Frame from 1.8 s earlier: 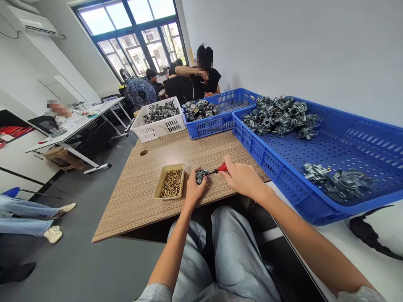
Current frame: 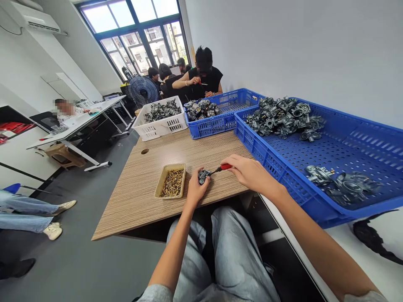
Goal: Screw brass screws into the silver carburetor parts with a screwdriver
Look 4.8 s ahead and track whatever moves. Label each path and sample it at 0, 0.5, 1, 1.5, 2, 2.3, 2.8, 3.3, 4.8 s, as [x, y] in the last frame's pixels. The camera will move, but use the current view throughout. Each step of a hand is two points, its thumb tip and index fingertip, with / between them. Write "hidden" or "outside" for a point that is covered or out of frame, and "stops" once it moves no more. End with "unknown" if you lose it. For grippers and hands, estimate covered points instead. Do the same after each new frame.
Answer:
right hand: [231, 169]/[221, 166] [230, 169]/[220, 168] [227, 164]/[232, 167] [222, 166]/[227, 170] [221, 166]/[227, 170] [222, 168]/[225, 169] [225, 167]/[230, 169] stops

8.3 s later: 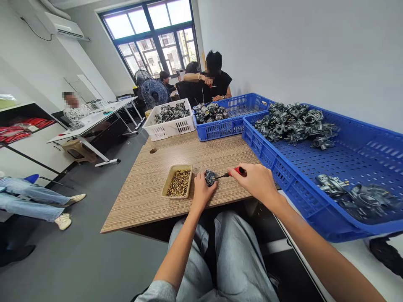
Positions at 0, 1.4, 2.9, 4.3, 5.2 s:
red-handled screwdriver: [235, 171] [234, 180] [232, 175] stops
right hand: [230, 169]/[240, 178] [232, 179]/[241, 183] [236, 177]/[235, 179] [233, 175]/[238, 174] [237, 177]/[232, 178]

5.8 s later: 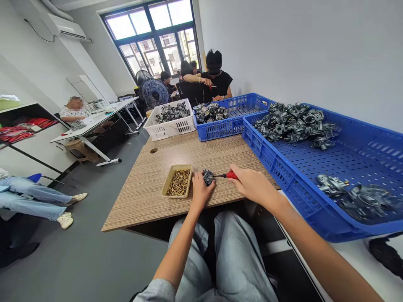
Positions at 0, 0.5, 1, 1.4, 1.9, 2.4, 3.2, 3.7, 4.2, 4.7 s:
red-handled screwdriver: [230, 175] [232, 173] [235, 173] [237, 171] [237, 170] [235, 172] stops
right hand: [232, 178]/[233, 176] [233, 176]/[235, 174] [233, 173]/[240, 175] [232, 170]/[242, 176] [232, 169]/[241, 176] [231, 171]/[241, 176] [231, 171]/[241, 176] [231, 171]/[241, 175] [231, 171]/[242, 177] [233, 176]/[238, 177]

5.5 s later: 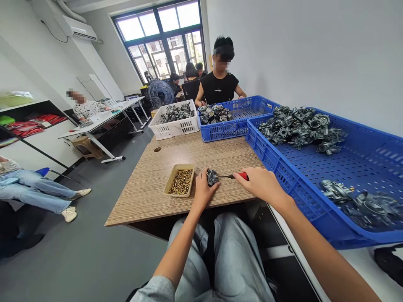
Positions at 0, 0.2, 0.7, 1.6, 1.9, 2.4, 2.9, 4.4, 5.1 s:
red-handled screwdriver: [239, 175] [241, 173] [246, 167] [235, 173] stops
left hand: [218, 182]/[210, 168] [219, 183]/[210, 168] [217, 170]/[209, 178] [205, 175]/[204, 169] stops
right hand: [236, 173]/[245, 179] [237, 170]/[245, 177] [242, 165]/[250, 173] [234, 174]/[239, 177] stops

